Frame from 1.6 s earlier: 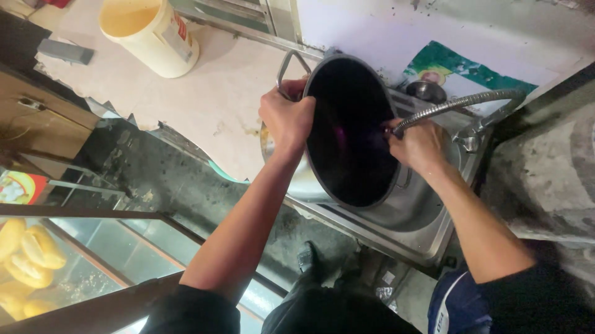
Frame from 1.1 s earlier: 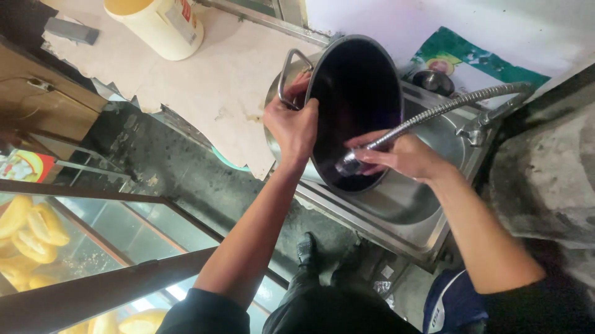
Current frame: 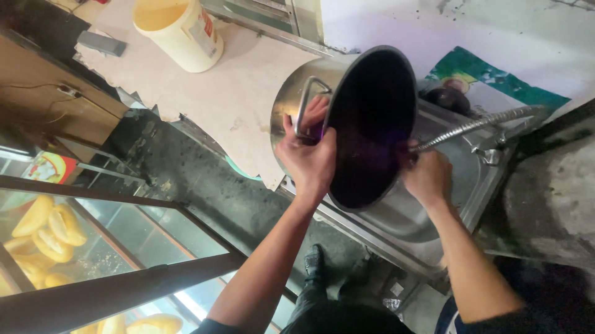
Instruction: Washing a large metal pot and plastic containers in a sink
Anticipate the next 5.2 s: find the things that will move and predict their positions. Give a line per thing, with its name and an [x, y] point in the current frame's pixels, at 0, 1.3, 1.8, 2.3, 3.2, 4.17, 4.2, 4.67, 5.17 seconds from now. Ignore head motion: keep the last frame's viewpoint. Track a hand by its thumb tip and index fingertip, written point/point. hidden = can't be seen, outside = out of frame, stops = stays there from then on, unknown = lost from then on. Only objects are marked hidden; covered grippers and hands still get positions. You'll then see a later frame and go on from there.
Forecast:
large metal pot: [353, 125] [387, 91] [358, 112] [256, 109] outside outside outside outside outside
cream plastic bucket: [179, 30] [179, 30] [179, 30] [179, 30] [179, 30] [197, 29] [198, 30] [210, 47] [315, 111]
flexible metal faucet hose with spray head: [470, 127] [444, 145] stops
left hand: [328, 128]/[331, 111] [389, 146]/[402, 142] [380, 176]/[387, 167] [318, 179]/[324, 158] outside outside outside outside outside
right hand: [397, 146]/[400, 144] [433, 163]/[434, 164] [488, 150]/[498, 152] [404, 140]/[411, 141] [16, 44]/outside [206, 27]/[220, 26] [206, 29]/[220, 28] [202, 55]/[220, 51] [306, 137]/[326, 135]

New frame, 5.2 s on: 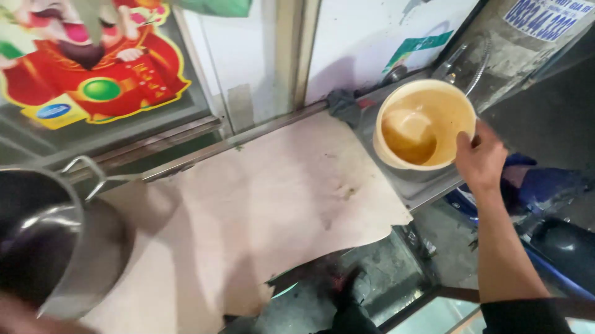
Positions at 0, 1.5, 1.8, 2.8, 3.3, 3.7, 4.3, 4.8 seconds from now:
large metal pot: [51, 243] [348, 119] stops
cream plastic bucket: [425, 125] [425, 134] [424, 126] [426, 115] [422, 114] [430, 110] [430, 110] [422, 118]
flexible metal faucet hose with spray head: [479, 74] [490, 64] [483, 67] [478, 66] [476, 70] [465, 79] stops
blue-grey cleaning cloth: [344, 106] [344, 106] [344, 106] [344, 106] [344, 106] [340, 100] [395, 133] [403, 150]
left hand: [39, 281]/outside [401, 128]/[389, 136] [396, 134]/[386, 139] [394, 125]/[385, 125] [396, 135]/[380, 133] [370, 107]/[357, 91] [436, 125]/[422, 122] [391, 135]/[385, 128]
right hand: [464, 134]/[470, 121] [456, 132]/[438, 122] [440, 120]/[432, 106] [442, 117]/[435, 102] [449, 119]/[441, 103] [453, 99]/[452, 76] [448, 102]/[446, 94] [421, 139]/[411, 136]

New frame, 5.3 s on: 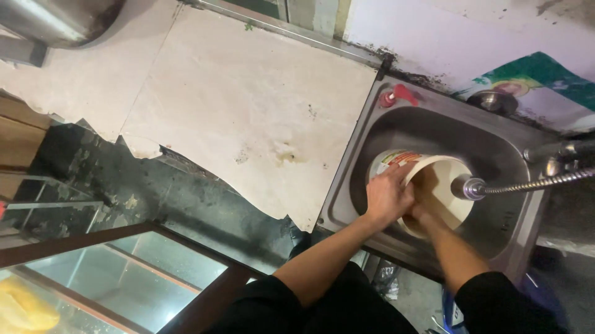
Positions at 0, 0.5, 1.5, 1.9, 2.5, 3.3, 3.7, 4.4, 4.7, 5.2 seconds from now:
cream plastic bucket: [426, 193] [433, 195] [435, 198] [449, 200] [432, 203] [431, 206] [429, 203] [434, 199] [436, 185] [450, 188]
flexible metal faucet hose with spray head: [530, 185] [530, 185] [530, 185] [530, 185] [530, 185] [530, 185] [530, 185] [530, 185] [530, 185] [551, 118]
blue-grey cleaning cloth: [397, 202] [393, 217] [393, 224] [403, 210] [417, 191] [405, 177] [390, 218] [452, 216] [488, 215] [487, 214]
left hand: [408, 184]/[416, 162] [402, 164]/[411, 152] [407, 174]/[417, 158] [420, 190]/[436, 173] [404, 173]/[412, 163] [396, 182]/[399, 174] [415, 164]/[417, 159] [415, 169]/[426, 158] [413, 161]/[411, 142] [479, 124]/[491, 110]
right hand: [395, 198]/[402, 180] [403, 219]/[403, 217] [398, 230]/[403, 229] [398, 216]/[395, 222] [410, 216]/[411, 204] [404, 181]/[405, 177] [395, 219]/[410, 244] [452, 216]/[444, 205] [512, 219]/[509, 208] [520, 212]/[511, 202]

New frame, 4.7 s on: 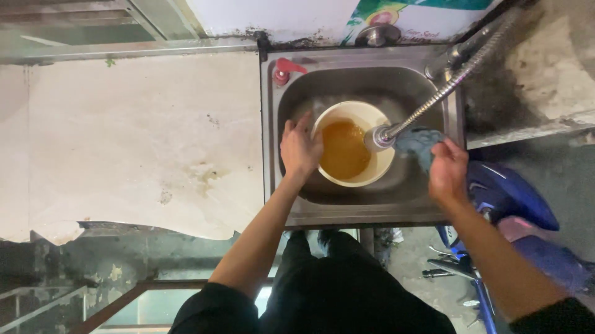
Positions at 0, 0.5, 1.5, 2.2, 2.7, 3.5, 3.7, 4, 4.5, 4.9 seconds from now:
cream plastic bucket: [351, 144] [356, 146] [356, 144] [360, 135] [363, 127] [367, 146] [364, 149] [368, 143] [361, 135] [361, 138]
flexible metal faucet hose with spray head: [442, 93] [409, 42] [408, 57] stops
blue-grey cleaning cloth: [418, 146] [418, 146] [393, 126] [354, 102] [401, 146] [347, 110] [341, 111] [390, 110] [379, 179] [430, 177]
left hand: [322, 131]/[314, 113] [352, 75]/[356, 57] [323, 135]/[311, 133] unknown
right hand: [434, 143]/[428, 134] [435, 135]/[426, 128] [386, 133]/[389, 115] [358, 115]/[353, 91] [415, 156]/[425, 144] [357, 112]/[340, 106] [356, 110]/[336, 104] [384, 113]/[383, 100] [386, 174]/[399, 168] [447, 168]/[446, 161]

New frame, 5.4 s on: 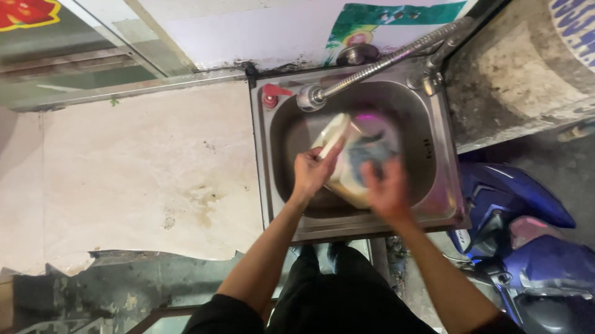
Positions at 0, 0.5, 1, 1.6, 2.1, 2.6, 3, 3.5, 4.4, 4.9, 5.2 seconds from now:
blue-grey cleaning cloth: [370, 156] [343, 134] [350, 126] [355, 120] [368, 137] [369, 137] [353, 142] [347, 139] [367, 133] [383, 143] [349, 129]
left hand: [337, 143]/[335, 161] [327, 127]/[321, 146] [331, 123]/[319, 144] [335, 121]/[321, 146] [325, 129]/[313, 154] [325, 134]/[313, 159] [334, 121]/[320, 145] [321, 125]/[322, 146] [330, 135]/[319, 153] [309, 141]/[313, 153] [307, 151]/[315, 158]
right hand: [366, 166]/[373, 147] [339, 156]/[344, 142] [349, 141]/[353, 130] [354, 134]/[356, 130] [366, 143]/[359, 148] [370, 158]/[373, 146] [339, 177]/[344, 160] [352, 148]/[357, 134] [374, 136]/[371, 147] [396, 162]/[383, 149] [340, 162]/[323, 149]

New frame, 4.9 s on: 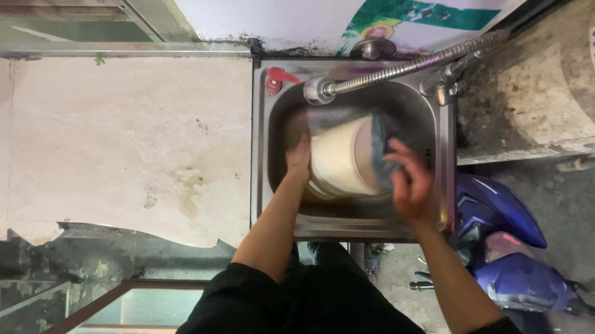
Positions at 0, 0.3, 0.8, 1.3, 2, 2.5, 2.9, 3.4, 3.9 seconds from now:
cream plastic bucket: [349, 156] [344, 166] [349, 147] [340, 148] [340, 152] [324, 148] [322, 148] [340, 138] [355, 144]
flexible metal faucet hose with spray head: [400, 70] [400, 70] [400, 70] [400, 70] [400, 70] [400, 90] [402, 95] [399, 91] [423, 119]
blue-grey cleaning cloth: [385, 150] [352, 130] [393, 172] [384, 127] [373, 168] [373, 168] [373, 168] [373, 168] hidden
left hand: [306, 134]/[308, 146] [302, 144]/[309, 152] [300, 130]/[312, 151] [300, 124]/[310, 153] [283, 132]/[290, 142] [329, 132]/[323, 114] [321, 152]/[319, 125] [298, 150]/[302, 154] [303, 140]/[314, 151]
right hand: [396, 172]/[385, 156] [338, 164]/[323, 148] [393, 165]/[390, 159] [358, 134]/[359, 117] [444, 107]/[466, 91] [431, 111]/[444, 88] [353, 144]/[357, 114] [340, 122]/[340, 115] [363, 164]/[360, 155]

